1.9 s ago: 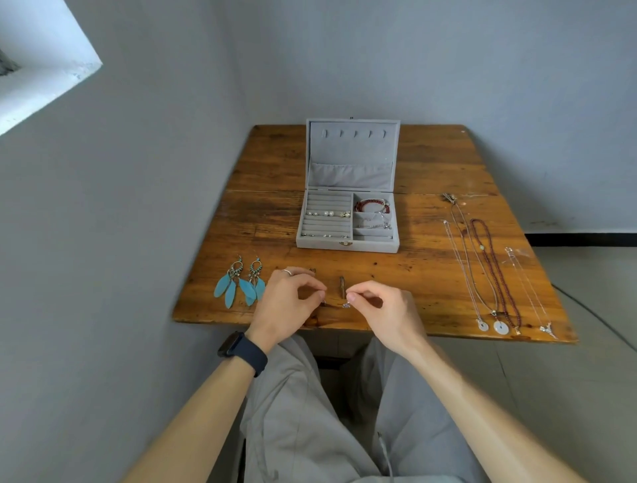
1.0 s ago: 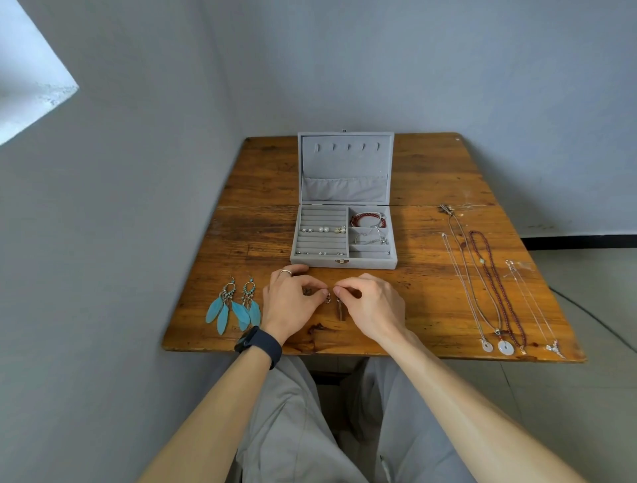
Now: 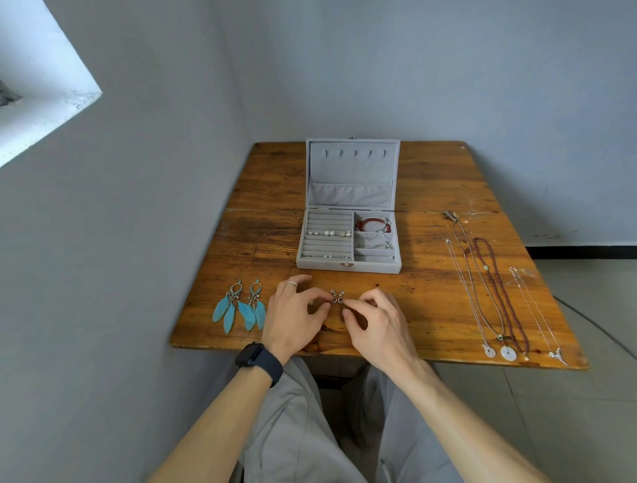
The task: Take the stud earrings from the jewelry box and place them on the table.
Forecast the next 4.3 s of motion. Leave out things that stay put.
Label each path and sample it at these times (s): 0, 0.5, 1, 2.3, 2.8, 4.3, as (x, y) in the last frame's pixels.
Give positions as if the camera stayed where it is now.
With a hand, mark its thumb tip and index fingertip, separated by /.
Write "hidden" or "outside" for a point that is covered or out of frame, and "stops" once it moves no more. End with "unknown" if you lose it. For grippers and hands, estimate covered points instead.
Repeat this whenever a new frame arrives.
small silver stud earring: hidden hidden hidden (340, 290) hidden (360, 304)
small silver stud earring: hidden hidden hidden (363, 288) (368, 301) (365, 303)
left hand: (327, 301)/(331, 294) (314, 281)/(313, 262) (307, 229)/(311, 216) (336, 287)/(336, 283) (358, 299)/(356, 295) (333, 291)/(334, 271)
right hand: (348, 312)/(348, 301) (353, 296)/(351, 280) (328, 233)/(328, 225) (368, 294)/(365, 289) (370, 304)/(371, 301) (375, 310)/(373, 297)

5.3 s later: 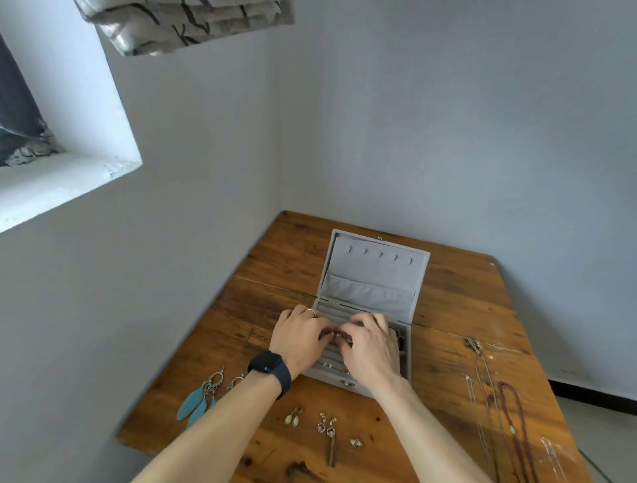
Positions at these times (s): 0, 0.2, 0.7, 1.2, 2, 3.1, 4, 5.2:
white pearl stud earring: (332, 333) (332, 332) (346, 410) (362, 424) (385, 447) stops
white pearl stud earring: (340, 333) (341, 332) (393, 449) (395, 455) (389, 447) (391, 447) (392, 456) (390, 457)
left hand: (332, 328)/(336, 320) (331, 329)/(332, 321) (344, 411)/(347, 403) (384, 436)/(388, 422) (386, 439)/(387, 425) (386, 439)/(386, 425) (388, 438)/(382, 424) (346, 333)/(351, 311)
right hand: (337, 336)/(338, 327) (342, 333)/(341, 326) (391, 456)/(389, 439) (398, 458)/(397, 448) (394, 455)/(396, 439) (395, 456)/(398, 446) (395, 466)/(398, 455) (368, 342)/(366, 328)

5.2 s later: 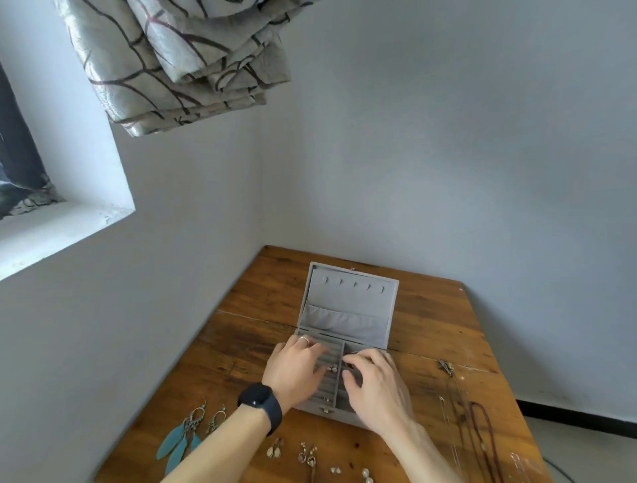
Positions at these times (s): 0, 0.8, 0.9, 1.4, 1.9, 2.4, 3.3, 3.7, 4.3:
gold flower stud earring: (329, 368) (321, 365) (312, 367) (261, 470) (257, 481) outside stops
gold flower stud earring: (335, 369) (335, 366) (336, 369) outside outside stops
left hand: (324, 360)/(328, 338) (319, 363)/(320, 358) (312, 366)/(311, 360) (258, 469)/(263, 456) outside/(258, 465) outside/(256, 475) outside/(255, 470) (263, 413)/(271, 391) (278, 390)/(288, 377)
right hand: (345, 367)/(343, 353) (338, 362)/(335, 360) (339, 367)/(336, 367) outside outside outside outside (310, 441)/(309, 422) (290, 396)/(288, 386)

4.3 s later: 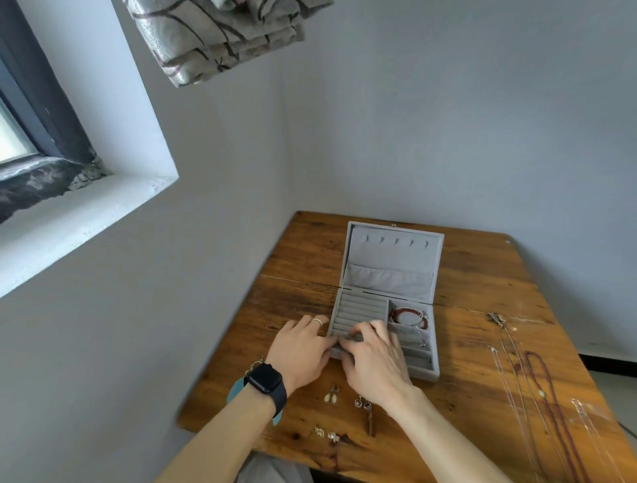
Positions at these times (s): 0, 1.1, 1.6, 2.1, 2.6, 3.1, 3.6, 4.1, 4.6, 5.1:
tiny stud earring: hidden hidden (355, 427) (359, 446) stops
tiny stud earring: hidden (383, 391) (373, 440) (366, 447) stops
left hand: (330, 344)/(337, 333) (329, 332)/(329, 328) (349, 429)/(350, 423) (354, 451)/(354, 441) (354, 450)/(350, 433) (354, 448)/(351, 435) (336, 382)/(335, 354) (343, 346)/(341, 321) stops
right hand: (342, 350)/(338, 341) (383, 388)/(382, 392) (374, 451)/(376, 447) (370, 453)/(373, 446) (370, 451)/(371, 442) (370, 452)/(371, 441) (375, 417)/(373, 399) (361, 352)/(361, 345) (359, 349)/(359, 348) (360, 337)/(363, 336)

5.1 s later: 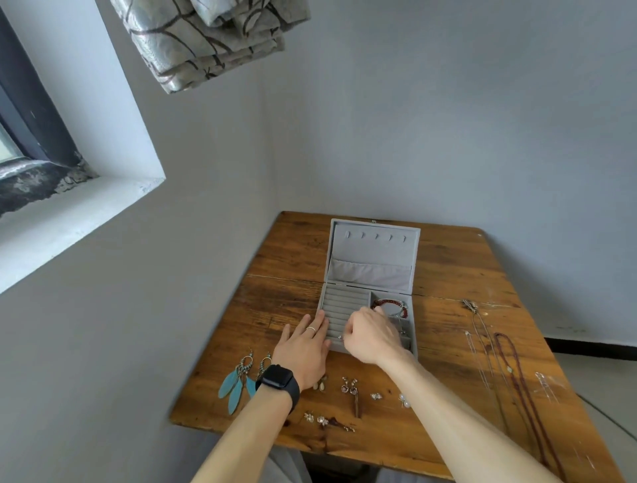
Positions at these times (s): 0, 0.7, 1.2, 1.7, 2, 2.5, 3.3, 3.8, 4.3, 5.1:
tiny gold stud earring: hidden hidden hidden (345, 342) (374, 424) (374, 432) stops
tiny gold stud earring: hidden (432, 423) (427, 435) (414, 431) (393, 437) (382, 436) stops
left hand: (327, 336)/(326, 312) (343, 337)/(343, 332) (341, 333)/(341, 331) (344, 340)/(342, 341) (373, 426)/(369, 419) (371, 434)/(370, 431) (372, 433)/(368, 424) (337, 342)/(338, 316) (338, 332)/(332, 308) (354, 342)/(357, 327)
right hand: (345, 326)/(349, 326) (434, 424)/(434, 429) (424, 430)/(431, 431) (418, 434)/(411, 428) (391, 443)/(395, 430) (384, 442)/(384, 431) (383, 442)/(385, 427) (390, 397)/(385, 382) (359, 340)/(357, 336) (414, 381)/(411, 384)

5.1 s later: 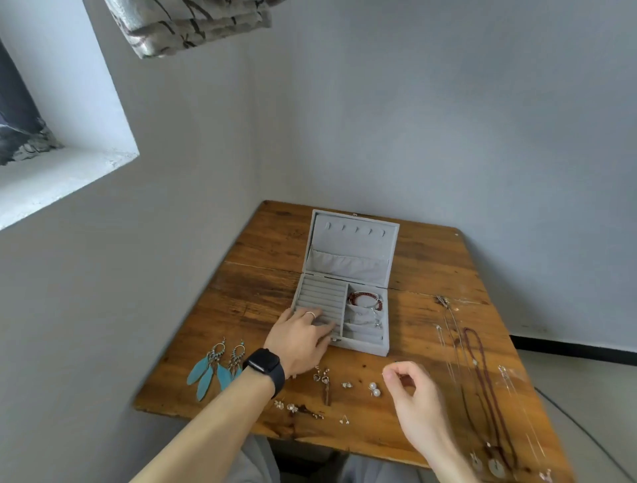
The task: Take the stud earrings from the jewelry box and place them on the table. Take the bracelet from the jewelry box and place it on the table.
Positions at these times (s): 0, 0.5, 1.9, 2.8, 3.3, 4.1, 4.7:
tiny silver stud earring: (386, 370) (415, 416) (380, 431) stops
silver bracelet with red beads: (365, 301) (365, 301) (365, 301) (365, 301) (365, 301) (378, 295) (390, 289)
left hand: (329, 334)/(333, 320) (334, 327)/(328, 333) (369, 427)/(366, 422) (368, 423)/(367, 411) (344, 332)/(341, 300) (327, 307)/(326, 285) (330, 308)/(328, 287)
right hand: (385, 373)/(382, 376) (416, 418)/(414, 420) (384, 440)/(386, 426) (383, 441)/(386, 422) (398, 384)/(393, 361) (356, 297)/(362, 298) (403, 283)/(399, 290)

